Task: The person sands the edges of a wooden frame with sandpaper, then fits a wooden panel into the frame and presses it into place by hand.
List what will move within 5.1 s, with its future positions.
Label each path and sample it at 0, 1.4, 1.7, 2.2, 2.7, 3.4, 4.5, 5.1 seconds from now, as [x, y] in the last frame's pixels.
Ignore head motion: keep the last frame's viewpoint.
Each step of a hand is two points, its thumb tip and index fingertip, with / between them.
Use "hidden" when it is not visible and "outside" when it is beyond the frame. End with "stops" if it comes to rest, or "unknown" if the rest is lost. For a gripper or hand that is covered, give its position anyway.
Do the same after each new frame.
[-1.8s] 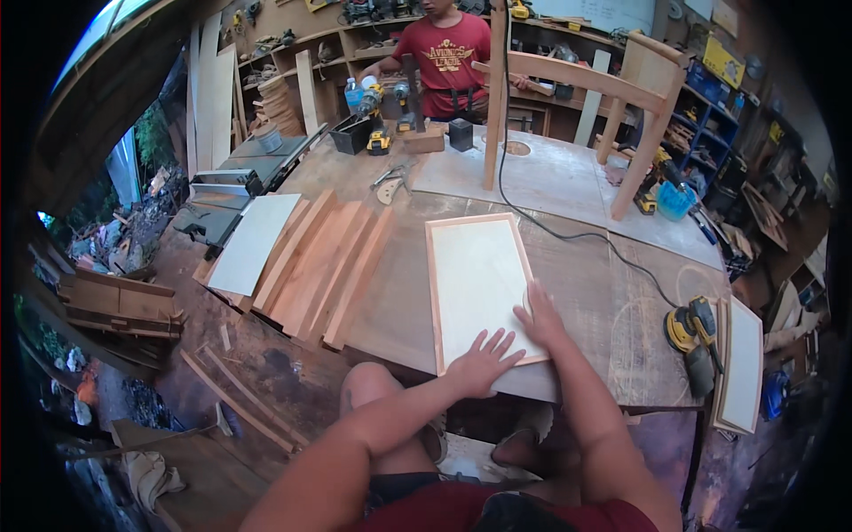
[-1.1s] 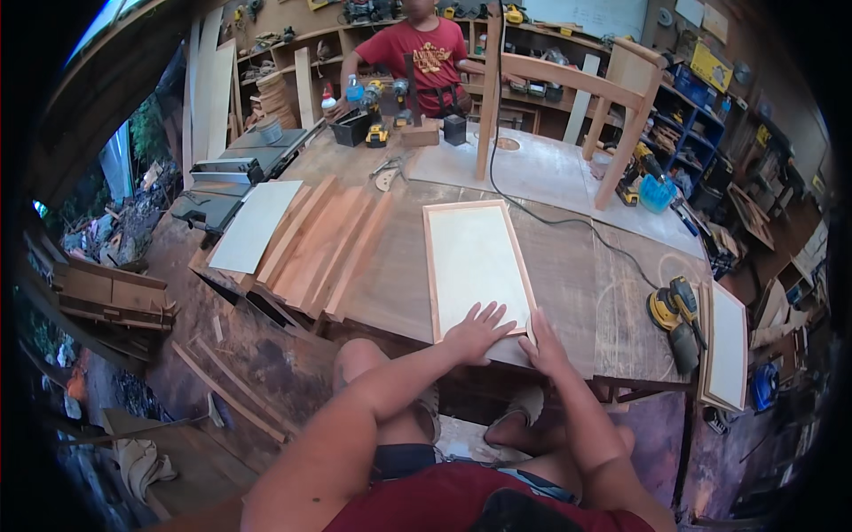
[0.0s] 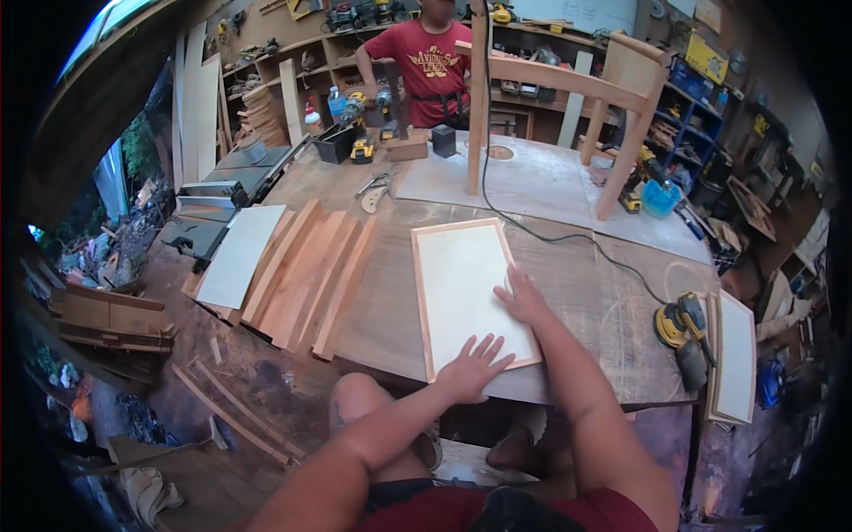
wooden frame with pale panel: [470, 295] [475, 301] [481, 313] [465, 320] [461, 316] [462, 322] stops
small piece of sandpaper: [510, 283] [561, 350] [562, 348] hidden hidden [542, 319] [542, 349] [541, 322]
left hand: [485, 393]/[512, 351] [482, 373]/[488, 347] [518, 411]/[532, 370] [501, 385]/[507, 345] [507, 291]/[509, 271] stops
right hand: [494, 288]/[514, 261] [561, 360]/[572, 334] [561, 355]/[571, 331] [533, 326]/[549, 303] [522, 331]/[548, 308] [523, 316]/[554, 297] [536, 349]/[551, 326] [518, 329]/[554, 305]

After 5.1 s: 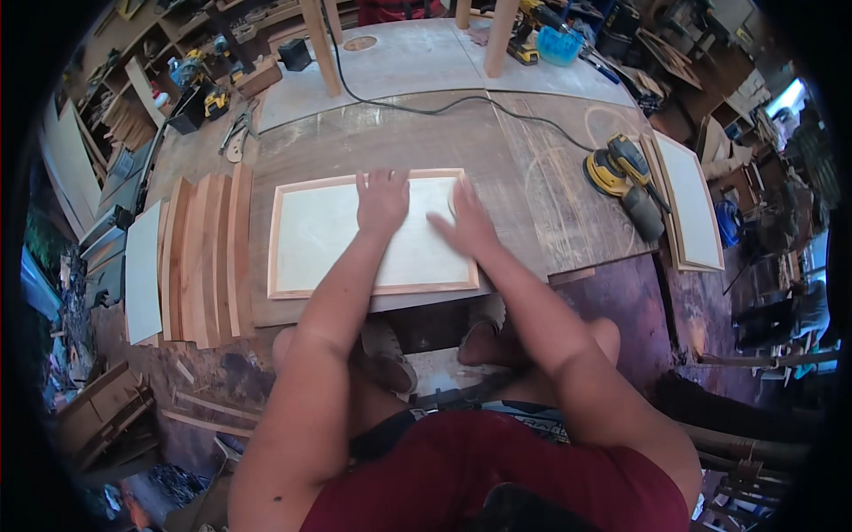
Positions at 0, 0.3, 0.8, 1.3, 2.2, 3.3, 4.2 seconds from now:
small piece of sandpaper: [453, 203] [457, 237] [457, 244] [457, 229] [463, 245] hidden hidden
right hand: [429, 219]/[462, 180] [431, 245]/[465, 203] [432, 254]/[465, 212] [431, 239]/[463, 199] [439, 257]/[467, 215] [433, 207]/[460, 173] [433, 194]/[460, 164]

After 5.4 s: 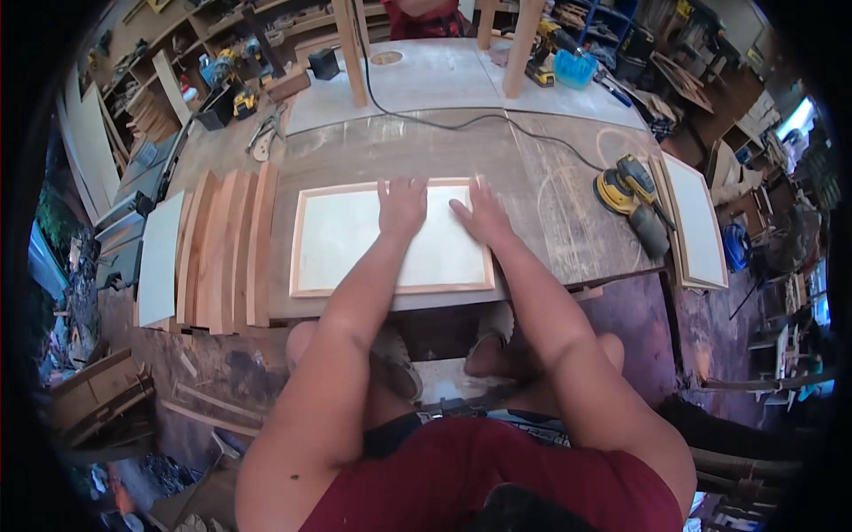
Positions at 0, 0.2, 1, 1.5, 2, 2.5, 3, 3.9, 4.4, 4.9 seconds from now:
small piece of sandpaper: hidden [477, 239] [474, 218] [474, 231] [478, 263] [479, 261] [479, 261] [476, 261] [476, 257] [475, 254]
left hand: [423, 187]/[422, 176] [424, 188]/[422, 176] [424, 189]/[423, 176] [423, 187]/[422, 176] [429, 186]/[422, 176] [474, 181]/[480, 178] [474, 181]/[479, 176] [380, 181]/[374, 179] [298, 210]/[295, 201] [297, 252]/[295, 243]
right hand: [450, 211]/[477, 182] [457, 241]/[483, 208] [455, 226]/[481, 195] [458, 237]/[480, 204] [463, 273]/[484, 238] [467, 271]/[484, 237] [468, 272]/[483, 239] [466, 269]/[481, 236] [466, 265]/[480, 233] [471, 260]/[480, 230]

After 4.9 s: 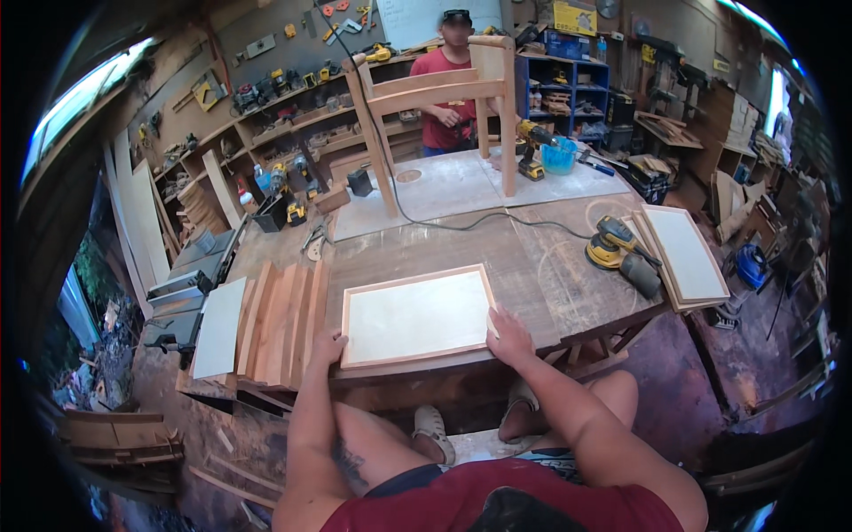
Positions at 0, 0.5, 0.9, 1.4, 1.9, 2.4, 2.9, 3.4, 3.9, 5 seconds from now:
left hand: [346, 333]/[344, 327] [465, 333]/[446, 308] [473, 332]/[453, 305] stops
right hand: [488, 330]/[493, 305] [481, 332]/[493, 305] [478, 336]/[491, 307] [467, 298]/[483, 274] [475, 327]/[488, 300] [476, 330]/[488, 304] [465, 304]/[480, 277] [463, 287]/[478, 265] [478, 336]/[492, 310] [459, 278]/[473, 257]

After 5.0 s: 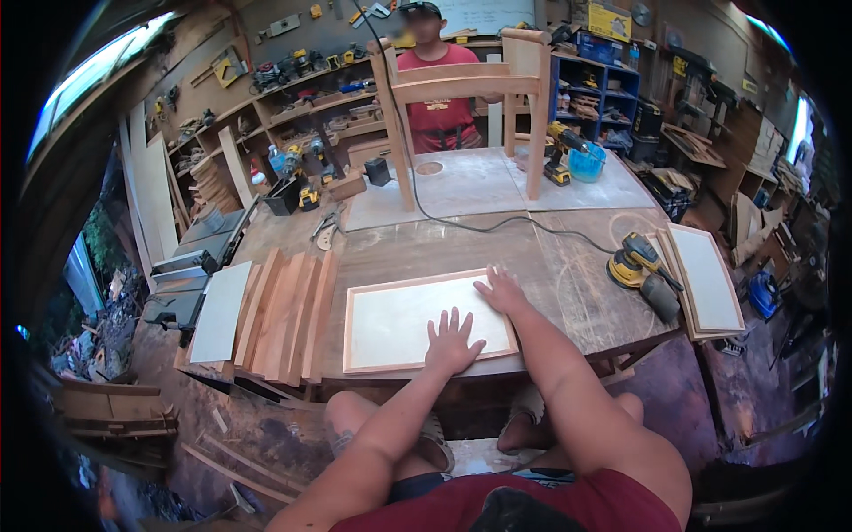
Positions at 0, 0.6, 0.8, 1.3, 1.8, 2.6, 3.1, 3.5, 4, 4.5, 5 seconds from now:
wooden frame with pale panel: [426, 322] [428, 319] [429, 318] [459, 313] [474, 343] [484, 349] stops
small piece of sandpaper: hidden [510, 357] hidden hidden hidden [515, 292] [514, 294] [514, 293] [510, 288] hidden hidden
left hand: [482, 339]/[467, 309] [481, 339]/[467, 311] [456, 357]/[454, 338] [509, 331]/[501, 328] [440, 298]/[431, 277] [458, 277]/[455, 270] [447, 274]/[442, 273] [430, 275]/[427, 276] [446, 317]/[432, 297] [476, 300]/[463, 275] [479, 307]/[465, 278]
right hand: [474, 283]/[490, 261] [502, 363]/[511, 332] [517, 352]/[518, 328] [526, 304]/[537, 282] [519, 303]/[518, 276] [521, 303]/[514, 277] [522, 304]/[512, 278] [520, 303]/[511, 278] [510, 292]/[507, 269] [509, 314]/[518, 288] [498, 322]/[519, 293]

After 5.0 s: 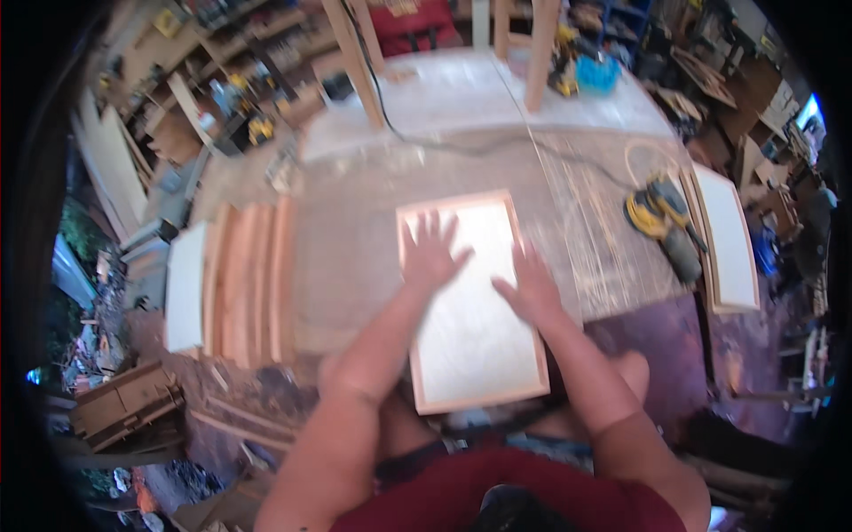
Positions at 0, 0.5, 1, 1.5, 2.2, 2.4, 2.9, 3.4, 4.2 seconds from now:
wooden frame with pale panel: [470, 303] [469, 304] [468, 304] [466, 304] [471, 297] [472, 296] [472, 292] [474, 290] [439, 365]
right hand: [493, 270]/[518, 233] [491, 260]/[515, 224] [484, 243]/[511, 210] [479, 216]/[504, 186] [488, 247]/[513, 213] [478, 212]/[503, 182] [482, 213]/[502, 183] [497, 268]/[520, 230] [498, 261]/[515, 227]

